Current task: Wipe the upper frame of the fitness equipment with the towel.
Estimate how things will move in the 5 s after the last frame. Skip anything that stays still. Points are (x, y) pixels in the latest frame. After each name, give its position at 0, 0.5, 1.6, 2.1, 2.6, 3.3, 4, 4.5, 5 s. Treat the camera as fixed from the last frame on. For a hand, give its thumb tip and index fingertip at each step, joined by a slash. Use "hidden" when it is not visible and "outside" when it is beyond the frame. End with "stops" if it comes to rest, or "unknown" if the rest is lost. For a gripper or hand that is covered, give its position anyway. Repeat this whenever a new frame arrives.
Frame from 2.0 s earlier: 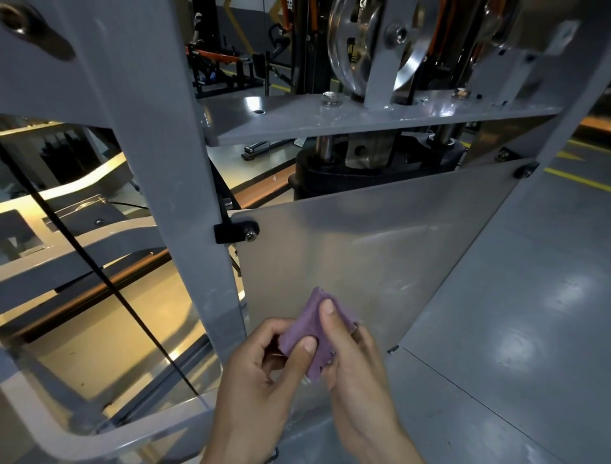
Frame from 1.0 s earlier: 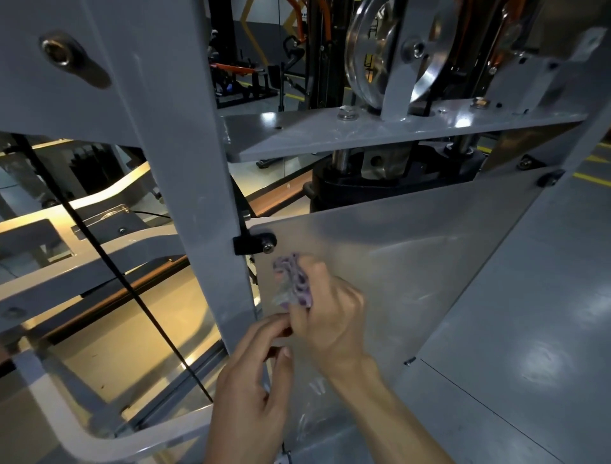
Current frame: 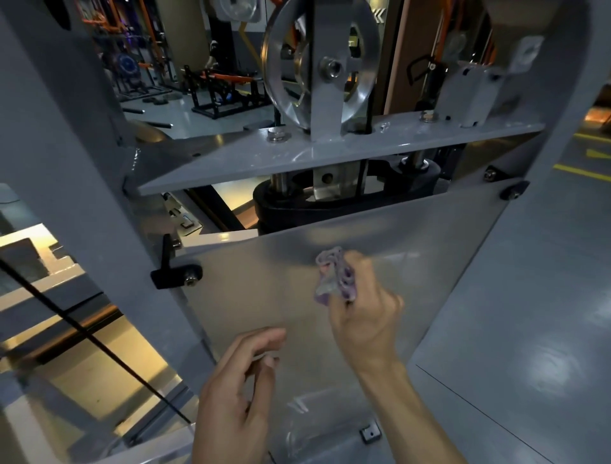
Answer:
purple towel: (334, 276) (309, 284) (399, 254) (438, 244) (416, 253) (496, 233) (488, 247) (486, 237) (515, 244)
left hand: (263, 358)/(284, 336) (286, 355)/(307, 334) (327, 331)/(354, 316) (349, 320)/(375, 307) (381, 311)/(381, 289) (401, 304)/(399, 281) (417, 310)/(406, 285) (417, 314)/(414, 282) (414, 315)/(416, 285)
right hand: (329, 272)/(342, 258) (313, 282)/(315, 262) (393, 251)/(409, 236) (434, 234)/(443, 229) (416, 250)/(428, 240) (489, 229)/(506, 218) (488, 249)/(494, 238) (479, 232)/(488, 228) (510, 235)/(517, 228)

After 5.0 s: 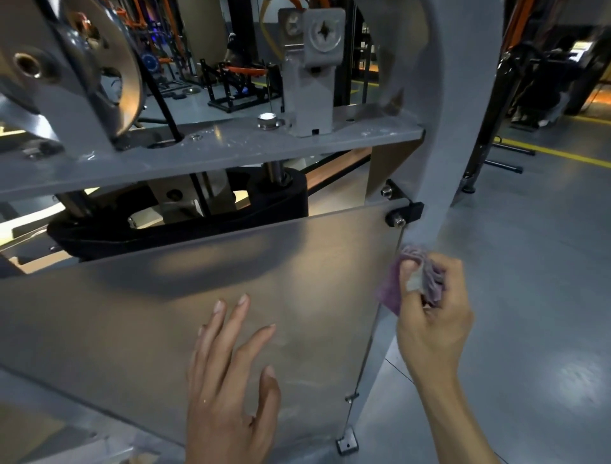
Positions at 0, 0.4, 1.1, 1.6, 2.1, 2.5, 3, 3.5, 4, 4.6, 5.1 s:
purple towel: (412, 279) (386, 306) (369, 291) (373, 294) (390, 286) (386, 288) (342, 298) (287, 312) (269, 315) (208, 327) (174, 333)
left hand: (266, 365)/(273, 328) (254, 376)/(267, 350) (251, 385)/(266, 356) (249, 390)/(265, 359) (232, 395)/(248, 365) (218, 403)/(236, 372) (195, 408)/(212, 375) (150, 422)/(175, 387) (96, 445)/(125, 403) (87, 461)/(69, 411) outside/(63, 414)
right hand: (410, 268)/(415, 260) (400, 321)/(390, 291) (366, 301)/(369, 279) (369, 297)/(376, 282) (390, 291)/(397, 273) (386, 295)/(393, 274) (340, 308)/(346, 283) (291, 320)/(293, 297) (274, 328)/(274, 299) (214, 334)/(201, 310) (179, 348)/(172, 321)

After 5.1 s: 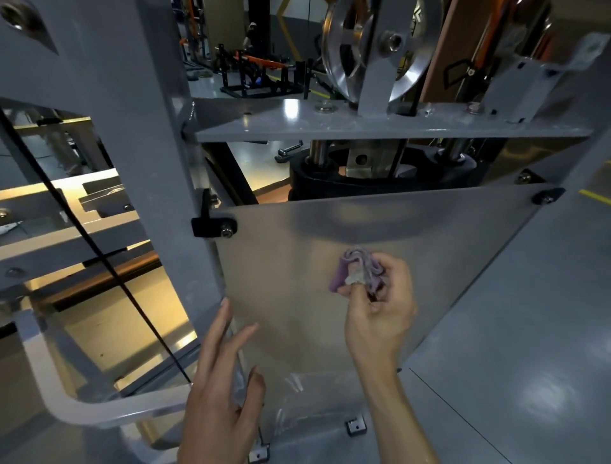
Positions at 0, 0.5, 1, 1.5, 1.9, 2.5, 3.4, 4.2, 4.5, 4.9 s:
purple towel: (360, 271) (370, 271) (335, 276) (258, 286) (244, 293) (242, 278) (249, 310) (249, 313) (263, 303) (272, 302)
left hand: (261, 375)/(264, 328) (256, 376)/(262, 337) (252, 380)/(264, 350) (257, 382)/(264, 363) (254, 383)/(252, 379) (256, 384)/(254, 382) (248, 385)/(259, 360) (237, 391)/(249, 377) (241, 388)/(255, 374) (245, 386)/(262, 371)
right hand: (359, 284)/(363, 260) (368, 285)/(373, 262) (336, 288)/(340, 268) (263, 297)/(263, 273) (255, 306)/(248, 279) (247, 291)/(246, 268) (253, 314)/(250, 298) (255, 323)/(252, 305) (271, 315)/(266, 295) (279, 313)/(277, 294)

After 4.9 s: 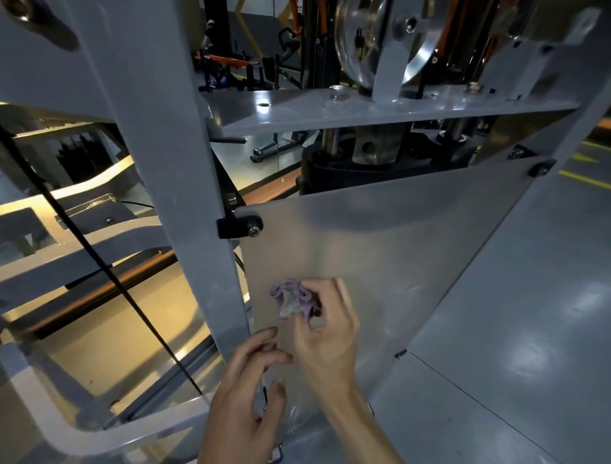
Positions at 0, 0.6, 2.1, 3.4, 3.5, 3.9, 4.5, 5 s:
purple towel: (294, 298) (334, 286) (424, 259) (447, 256) (445, 256) (454, 255) (492, 241) (482, 257)
left hand: (275, 386)/(295, 367) (291, 372)/(306, 356) (360, 325)/(371, 289) (407, 319)/(403, 270) (408, 320)/(403, 269) (411, 319)/(401, 270) stops
right hand: (302, 309)/(299, 289) (332, 293)/(336, 281) (422, 264)/(428, 251) (447, 258)/(450, 251) (442, 261)/(448, 252) (451, 262)/(458, 250) (487, 250)/(498, 237) (480, 264)/(486, 251)

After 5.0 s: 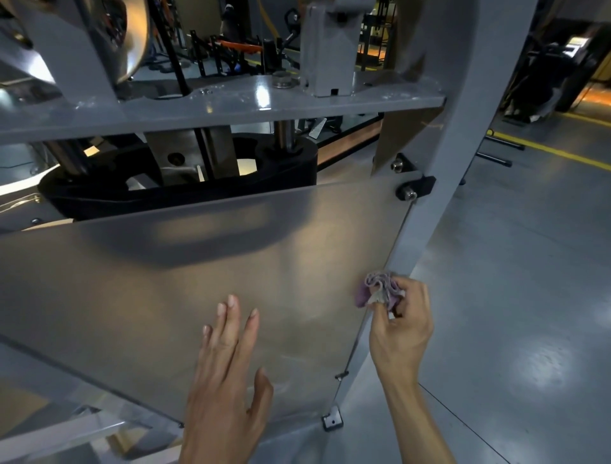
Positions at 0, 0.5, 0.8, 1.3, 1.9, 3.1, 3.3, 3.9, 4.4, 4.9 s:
purple towel: (380, 290) (379, 288) (374, 301) (366, 303) (378, 304) (337, 309) (307, 317) (293, 317) (263, 326) (272, 323)
left hand: (258, 369)/(252, 310) (258, 367)/(254, 313) (255, 367)/(253, 314) (247, 376)/(246, 322) (235, 390)/(235, 334) (205, 401)/(209, 343) (197, 403)/(206, 346) (154, 419)/(166, 357) (143, 427)/(151, 359) (120, 436)/(129, 368)
right hand: (379, 298)/(382, 285) (374, 294)/(378, 282) (374, 308)/(376, 296) (365, 310)/(369, 296) (380, 315)/(383, 298) (336, 316)/(338, 302) (311, 327)/(309, 306) (299, 332)/(295, 307) (268, 339)/(265, 315) (279, 328)/(273, 312)

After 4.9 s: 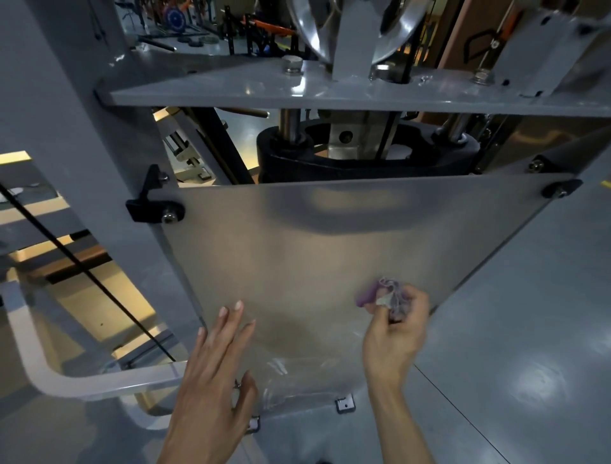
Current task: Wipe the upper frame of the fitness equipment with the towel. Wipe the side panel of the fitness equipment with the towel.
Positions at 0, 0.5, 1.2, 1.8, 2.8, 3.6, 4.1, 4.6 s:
purple towel: (385, 297) (380, 292) (292, 304) (225, 313) (216, 325) (205, 312) (276, 297) (466, 305)
left hand: (251, 377)/(254, 320) (237, 391)/(241, 324) (203, 412)/(202, 344) (164, 424)/(160, 357) (171, 425)/(163, 367) (178, 446)/(174, 389) (232, 455)/(234, 397) (337, 451)/(334, 396)
right hand: (387, 302)/(392, 286) (384, 295)/(392, 286) (293, 307)/(295, 300) (230, 311)/(228, 310) (221, 328)/(222, 331) (210, 319)/(216, 322) (275, 302)/(283, 300) (459, 305)/(469, 298)

